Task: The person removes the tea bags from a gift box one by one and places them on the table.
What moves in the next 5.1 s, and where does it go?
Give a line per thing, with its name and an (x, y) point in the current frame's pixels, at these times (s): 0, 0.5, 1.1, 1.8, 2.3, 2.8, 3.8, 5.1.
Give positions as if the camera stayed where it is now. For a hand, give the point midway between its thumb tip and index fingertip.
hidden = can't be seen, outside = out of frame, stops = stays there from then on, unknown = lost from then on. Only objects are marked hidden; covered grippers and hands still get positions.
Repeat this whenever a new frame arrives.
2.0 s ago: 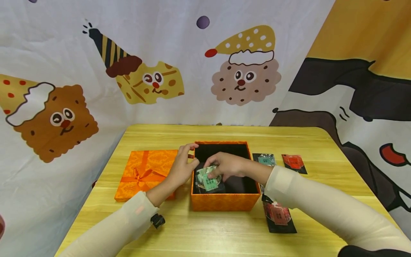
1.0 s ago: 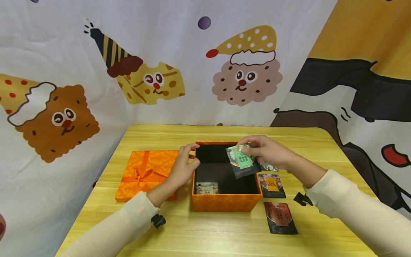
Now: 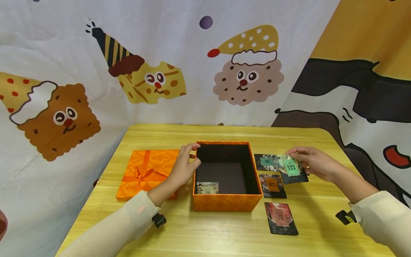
tea bag with light green label: (292, 168) (304, 183) (305, 191) (304, 192) (305, 193) (305, 193) (305, 193) hidden
right hand: (291, 154) (305, 171) (306, 180) (308, 180) (302, 177) (290, 177) (260, 164) (211, 172)

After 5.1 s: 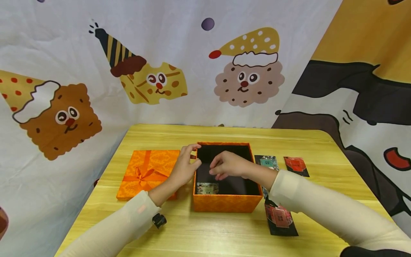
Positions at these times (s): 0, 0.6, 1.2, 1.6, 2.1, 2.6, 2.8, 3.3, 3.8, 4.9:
tea bag with pale yellow label: (207, 189) (207, 189) (205, 189) (207, 188) (208, 186) (210, 186) (211, 185) (218, 178) (227, 171) (275, 170)
right hand: (211, 172) (208, 183) (210, 188) (213, 190) (209, 183) (207, 187) (206, 184) (212, 172) (221, 163) (269, 158)

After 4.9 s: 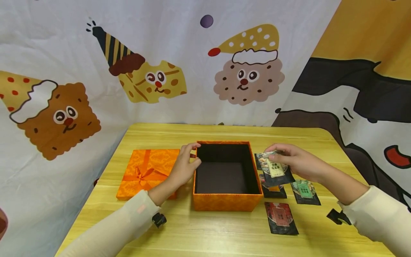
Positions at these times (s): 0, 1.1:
tea bag with pale yellow label: (275, 169) (312, 212)
right hand: (269, 156) (306, 196)

